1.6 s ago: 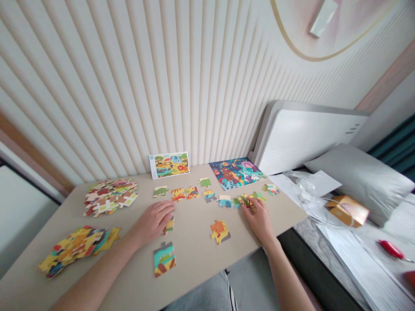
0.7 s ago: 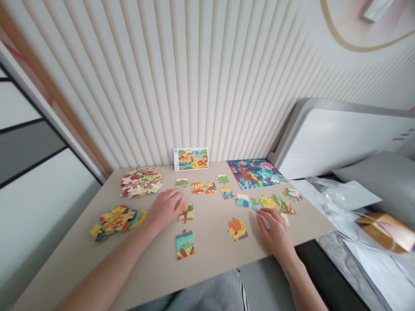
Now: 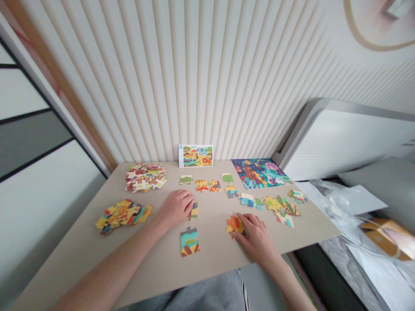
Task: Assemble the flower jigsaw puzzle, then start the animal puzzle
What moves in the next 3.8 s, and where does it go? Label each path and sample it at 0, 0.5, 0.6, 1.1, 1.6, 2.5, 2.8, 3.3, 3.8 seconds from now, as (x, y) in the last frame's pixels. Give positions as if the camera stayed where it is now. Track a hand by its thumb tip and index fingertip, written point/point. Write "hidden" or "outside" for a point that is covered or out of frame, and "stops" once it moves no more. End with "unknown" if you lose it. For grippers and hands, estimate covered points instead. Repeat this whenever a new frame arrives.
orange and yellow puzzle piece with gray edge: (235, 225) (235, 225) (235, 225) (235, 228) (225, 224) (226, 223) (231, 229) (232, 231) (239, 229)
lion face puzzle piece: (214, 186) (214, 185) (214, 186) (218, 193) (220, 197) (220, 199) (218, 195) stops
left hand: (192, 202)/(195, 203) (195, 203)/(199, 203) (199, 207)/(203, 206) (247, 278)/(247, 248) (241, 274)/(238, 238) (241, 271)/(236, 239) (239, 267)/(240, 246) stops
right hand: (235, 232)/(235, 215) (219, 192)/(214, 186) (219, 193)/(214, 189) (225, 197)/(221, 189) (224, 204)/(219, 190) (226, 203)/(220, 194) (225, 199)/(218, 193) (235, 187)/(229, 183) (245, 185)/(241, 181)

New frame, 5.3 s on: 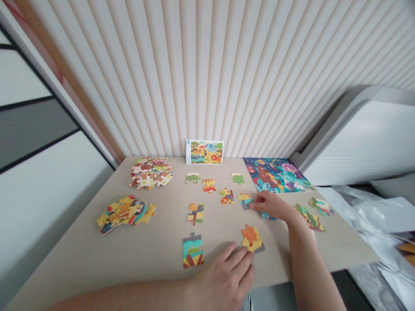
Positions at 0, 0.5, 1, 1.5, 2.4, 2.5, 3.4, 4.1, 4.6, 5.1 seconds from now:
blue puzzle piece with white edge: (267, 213) (267, 211) (273, 224) (277, 224) (269, 231) stops
green and brown tree puzzle piece: (314, 222) (314, 222) (314, 222) (314, 222) (314, 222) (314, 222) (314, 220) (328, 223) (322, 220) (328, 225)
left hand: (249, 289)/(254, 266) (249, 291)/(255, 268) (250, 295)/(255, 268) (249, 296)/(255, 268) (250, 297)/(256, 269) (250, 296)/(256, 268) (249, 295)/(256, 274) (250, 298)/(257, 275) (249, 298)/(260, 281) (195, 200)/(201, 196)
right hand: (251, 205)/(258, 207) (271, 201)/(268, 199) (270, 232)/(270, 221) (274, 228)/(278, 210) (277, 232)/(274, 221) (286, 225)/(285, 212) (307, 222)/(313, 213) (323, 226)/(327, 219) (323, 226)/(326, 219) (283, 208)/(278, 201)

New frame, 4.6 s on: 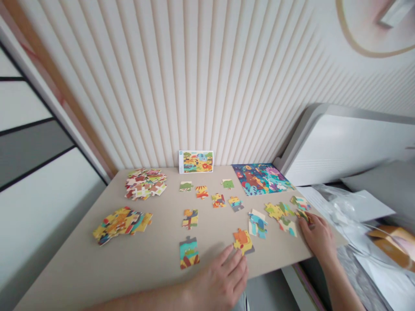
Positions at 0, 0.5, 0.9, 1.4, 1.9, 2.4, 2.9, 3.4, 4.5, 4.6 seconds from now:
green and brown tree puzzle piece: (302, 214) (303, 217) (303, 217) (303, 217) (303, 217) (304, 216) (313, 216) (296, 211) (234, 197) (233, 197)
left hand: (241, 287)/(250, 271) (189, 206)/(194, 202) (180, 202)/(186, 192) stops
right hand: (302, 219)/(305, 214) (267, 206)/(263, 200) (205, 199)/(201, 197) (207, 203)/(202, 199) (253, 205)/(248, 204) (306, 222)/(311, 221) (319, 216)/(323, 210) (305, 214)/(306, 206) (239, 194)/(237, 189) (237, 195)/(236, 189)

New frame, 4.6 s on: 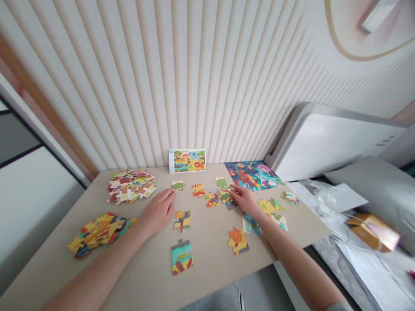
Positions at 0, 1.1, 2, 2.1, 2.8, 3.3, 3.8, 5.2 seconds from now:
blue, yellow and gray puzzle piece: (230, 204) (237, 219) stops
green and brown tree puzzle piece: (226, 195) (232, 211) (223, 190) stops
right hand: (230, 193)/(229, 187) (234, 206)/(233, 202) (227, 188)/(226, 185) (227, 188)/(224, 187) (223, 189)/(223, 190) (222, 191)/(221, 188) (222, 191)/(221, 188) (291, 202)/(296, 200)

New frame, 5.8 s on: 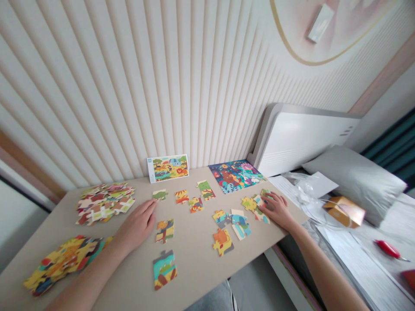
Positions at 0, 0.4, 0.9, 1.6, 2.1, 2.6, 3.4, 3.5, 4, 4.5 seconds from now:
lion face puzzle piece: (196, 205) (196, 205) (196, 205) (196, 205) (196, 205) (195, 205) (173, 200) (175, 200) (176, 199) (186, 190)
right hand: (262, 207)/(262, 199) (267, 204)/(266, 197) (263, 205)/(264, 197) (265, 204)/(263, 200) (264, 202)/(262, 198) (201, 214)/(194, 201) (178, 205)/(174, 194) (181, 204)/(177, 192) (184, 203)/(183, 187) (192, 193)/(189, 185)

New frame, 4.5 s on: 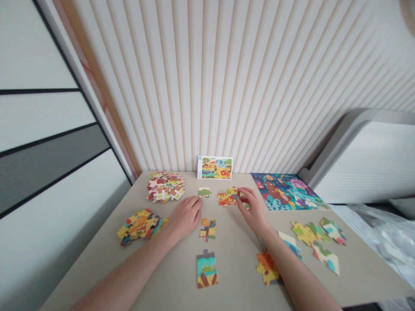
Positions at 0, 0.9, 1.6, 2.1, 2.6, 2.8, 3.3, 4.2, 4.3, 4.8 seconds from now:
lion face puzzle piece: (233, 195) (237, 216) (329, 254) (330, 251) (330, 243) (331, 240) stops
yellow puzzle piece with brown trunk: (207, 229) (207, 229) (207, 229) (207, 229) (207, 229) (207, 229) (211, 227) (212, 216) (211, 212) (205, 207)
right hand: (239, 200)/(236, 191) (246, 215)/(235, 207) (344, 252)/(337, 246) (347, 252)/(341, 245) (324, 239)/(320, 232) (263, 233)/(254, 226) (209, 242)/(200, 217) (210, 223)/(209, 211) (210, 221)/(206, 215) (207, 213)/(200, 214)

